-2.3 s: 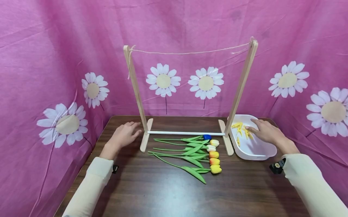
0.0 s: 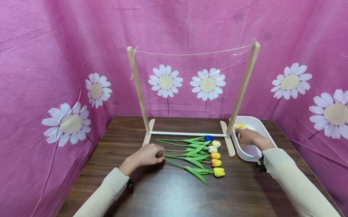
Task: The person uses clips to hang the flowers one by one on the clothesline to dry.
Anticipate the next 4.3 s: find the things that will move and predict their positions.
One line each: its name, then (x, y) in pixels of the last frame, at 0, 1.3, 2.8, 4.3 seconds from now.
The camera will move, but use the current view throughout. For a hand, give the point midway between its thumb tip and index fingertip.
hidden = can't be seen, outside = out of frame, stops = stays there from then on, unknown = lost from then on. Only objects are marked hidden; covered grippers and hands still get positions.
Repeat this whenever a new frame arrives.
yellow tulip: (190, 169) (188, 155) (159, 110) (153, 95)
yellow clothespin: (240, 136) (248, 117) (197, 101) (154, 47)
left hand: (166, 160) (181, 141) (159, 93) (152, 66)
right hand: (244, 140) (248, 119) (202, 99) (160, 39)

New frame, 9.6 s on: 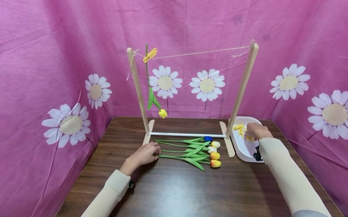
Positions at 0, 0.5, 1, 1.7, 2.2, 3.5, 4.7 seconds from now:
red-orange tulip: (188, 159) (187, 159) (188, 157) (190, 153) (190, 149) (183, 138) (174, 103)
yellow clothespin: (249, 137) (250, 137) (251, 131) (251, 121) (251, 113) (250, 97) (221, 89)
left hand: (161, 157) (161, 157) (161, 154) (165, 145) (166, 133) (179, 124) (176, 84)

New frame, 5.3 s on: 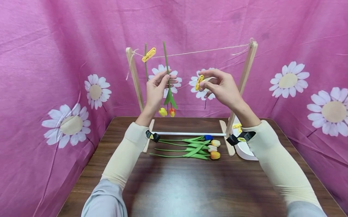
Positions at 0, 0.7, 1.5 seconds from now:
yellow clothespin: (200, 83) (184, 64) (171, 49)
right hand: (203, 78) (188, 58) (175, 38)

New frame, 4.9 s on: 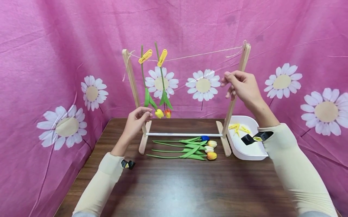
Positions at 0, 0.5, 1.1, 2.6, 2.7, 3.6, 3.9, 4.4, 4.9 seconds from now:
orange-yellow tulip: (184, 156) (184, 156) (184, 156) (184, 156) (184, 156) (185, 152) (185, 150) (185, 143) (184, 141)
yellow clothespin: (237, 131) (237, 131) (237, 131) (236, 132) (236, 132) (241, 126) (242, 124) (244, 121) (241, 118)
left hand: (153, 111) (154, 123) (157, 143) (159, 157) (159, 157) (160, 150) (161, 144) (163, 133) (171, 130)
right hand: (228, 75) (244, 90) (246, 110) (243, 136) (243, 136) unknown

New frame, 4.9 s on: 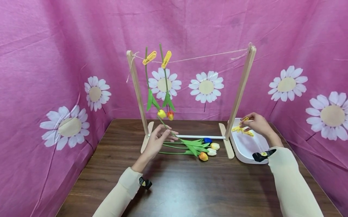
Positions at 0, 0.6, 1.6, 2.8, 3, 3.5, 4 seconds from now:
orange-yellow tulip: (186, 143) (184, 137) (179, 113) (180, 92) stops
yellow clothespin: (245, 121) (246, 111) (232, 96) (201, 94) (199, 90) (193, 67) (185, 54)
left hand: (174, 131) (182, 127) (180, 102) (184, 77) stops
right hand: (247, 121) (250, 106) (235, 95) (204, 91) (202, 86) (199, 57) (192, 43)

